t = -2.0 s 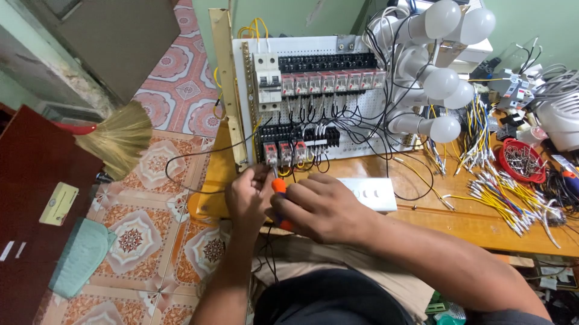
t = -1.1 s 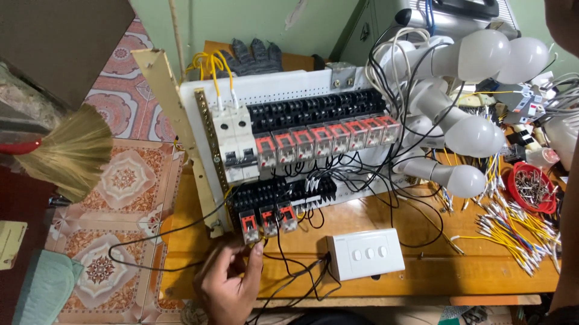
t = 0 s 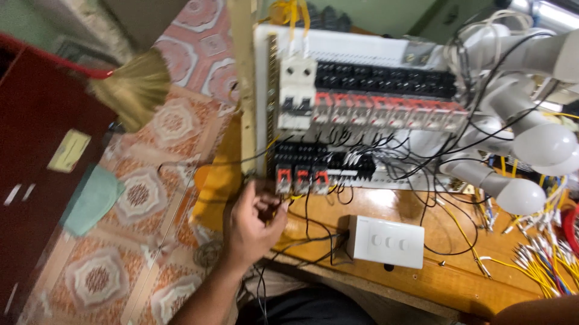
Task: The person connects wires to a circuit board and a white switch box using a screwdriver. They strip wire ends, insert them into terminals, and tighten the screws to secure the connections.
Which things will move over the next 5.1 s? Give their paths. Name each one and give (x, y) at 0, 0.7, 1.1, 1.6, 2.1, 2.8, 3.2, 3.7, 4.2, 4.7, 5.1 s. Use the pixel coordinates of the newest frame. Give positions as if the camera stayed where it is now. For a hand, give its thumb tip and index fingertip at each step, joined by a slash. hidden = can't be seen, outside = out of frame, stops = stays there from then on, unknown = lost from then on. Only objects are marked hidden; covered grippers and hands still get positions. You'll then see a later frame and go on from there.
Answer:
orange and blue screwdriver: hidden (403, 269) (408, 269) (394, 259) (426, 256) outside outside outside outside outside outside
black wire with white sleeve: (276, 255) (276, 255) (252, 267) (225, 257) (183, 263) outside outside outside outside outside (290, 323)
white switch box with wires: (386, 242) (386, 242) (386, 242) (359, 253) (387, 249) (393, 261) stops
left hand: (283, 207)/(273, 194) (242, 278)/(239, 260) (224, 304)/(232, 297) (206, 293)/(203, 307) (79, 302)/(96, 290) outside outside outside outside outside outside/(311, 313)
right hand: (473, 244)/(486, 258) (377, 244)/(388, 249) (381, 246)/(390, 250) (340, 297)/(340, 232) (373, 279)/(368, 227) outside outside outside outside outside outside

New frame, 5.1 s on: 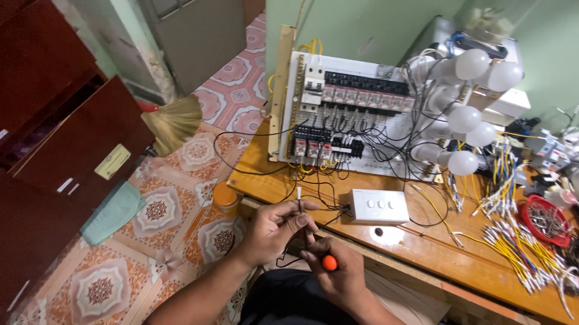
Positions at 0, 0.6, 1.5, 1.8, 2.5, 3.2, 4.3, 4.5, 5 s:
orange and blue screwdriver: (329, 263) (357, 241) (358, 250) (361, 234) (359, 233) (365, 241) (354, 231) (351, 234) (309, 176)
black wire with white sleeve: (302, 237) (321, 221) (325, 230) (323, 221) (322, 222) (281, 219) stops
left hand: (307, 219)/(319, 209) (312, 229)/(321, 218) (320, 235)/(320, 233) (320, 226)/(320, 222) (317, 223)/(318, 221) (286, 177)/(284, 176) (296, 170)/(292, 171) stops
right hand: (304, 254)/(313, 254) (330, 230)/(334, 218) (331, 236)/(331, 232) (334, 222)/(335, 216) (332, 220)/(334, 214) (339, 228)/(344, 213) (340, 231)/(348, 215) (331, 242)/(348, 222) (306, 190)/(309, 194)

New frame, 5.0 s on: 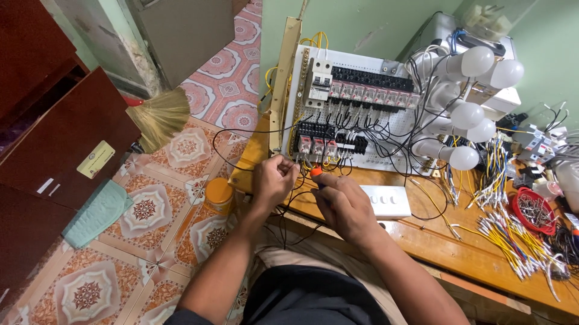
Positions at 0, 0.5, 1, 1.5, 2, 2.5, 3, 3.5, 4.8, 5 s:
orange and blue screwdriver: (318, 175) (307, 173) (300, 169) (304, 167) (306, 169) (331, 167) (340, 181) (334, 187) (314, 179) (316, 172)
right hand: (314, 190)/(318, 193) (303, 187)/(307, 185) (292, 186)/(298, 181) (301, 183)/(303, 180) (302, 179)/(304, 178) (335, 181)/(329, 183) (350, 192)/(344, 195) (343, 196)/(337, 200) (312, 191)/(308, 186) (314, 189)/(305, 175)

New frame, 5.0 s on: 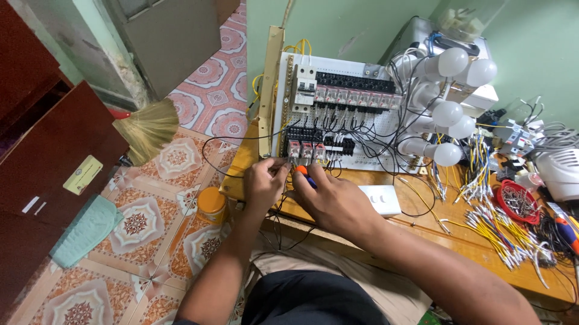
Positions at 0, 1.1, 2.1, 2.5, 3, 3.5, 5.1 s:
orange and blue screwdriver: (306, 175) (295, 169) (385, 142) (390, 145) (393, 146) (421, 139) (434, 141)
black wire with white sleeve: (278, 227) (277, 225) (274, 225) (273, 226) (271, 225) (265, 223) (259, 212)
right hand: (305, 192)/(295, 179) (296, 190)/(296, 180) (377, 160)/(387, 148) (380, 160)/(392, 147) (384, 163)/(394, 150) (416, 151)/(424, 142) (434, 153)/(437, 146)

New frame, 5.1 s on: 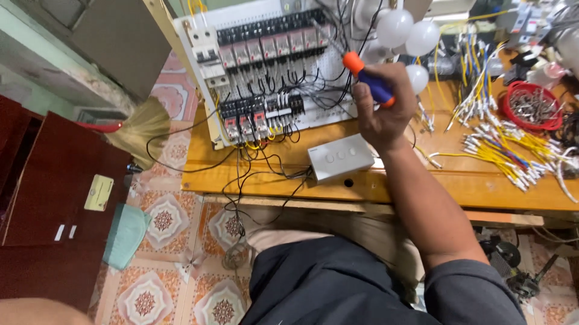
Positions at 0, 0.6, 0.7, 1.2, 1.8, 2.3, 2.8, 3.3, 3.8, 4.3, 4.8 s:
orange and blue screwdriver: (360, 70) (358, 76) (357, 76) (359, 78) (470, 96) outside outside outside outside outside outside
white switch box with wires: (340, 157) (340, 157) (340, 157) (340, 157) (340, 157) (339, 158) (338, 163) (340, 159) (337, 148) (316, 162) (316, 162)
white switch box: outside outside outside outside outside outside outside outside outside outside (575, 130)
right hand: (362, 86)/(368, 74) (360, 89)/(366, 77) (359, 89)/(364, 78) (361, 90)/(367, 78) (485, 95)/(502, 86) outside outside (447, 0)/outside outside (572, 123)/outside (549, 169)/outside

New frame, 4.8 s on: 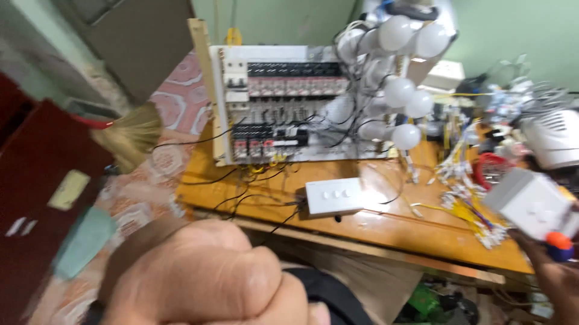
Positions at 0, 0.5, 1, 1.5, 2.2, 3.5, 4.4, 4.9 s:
orange and blue screwdriver: (559, 246) (471, 251) (414, 258) (410, 252) (481, 305) (375, 263) (367, 253) (369, 243)
white switch box with wires: (335, 196) (335, 196) (334, 190) (326, 186) stops
white switch box: (532, 204) (444, 221) (391, 237) (381, 230) (376, 220) (361, 227) (358, 220) (351, 207)
left hand: (325, 290)/(320, 260) (380, 282)/(346, 284) (327, 211)/(334, 183) (371, 252)/(368, 197) (368, 228)/(357, 194) (371, 245)/(361, 192) (371, 245)/(355, 192) (365, 233)/(347, 175)
right hand: (511, 235)/(558, 207) (440, 247)/(475, 212) (394, 260)/(408, 224) (381, 252)/(397, 221) (494, 292)/(472, 289) (367, 271)/(368, 229) (363, 255)/(373, 224) (364, 250)/(366, 211)

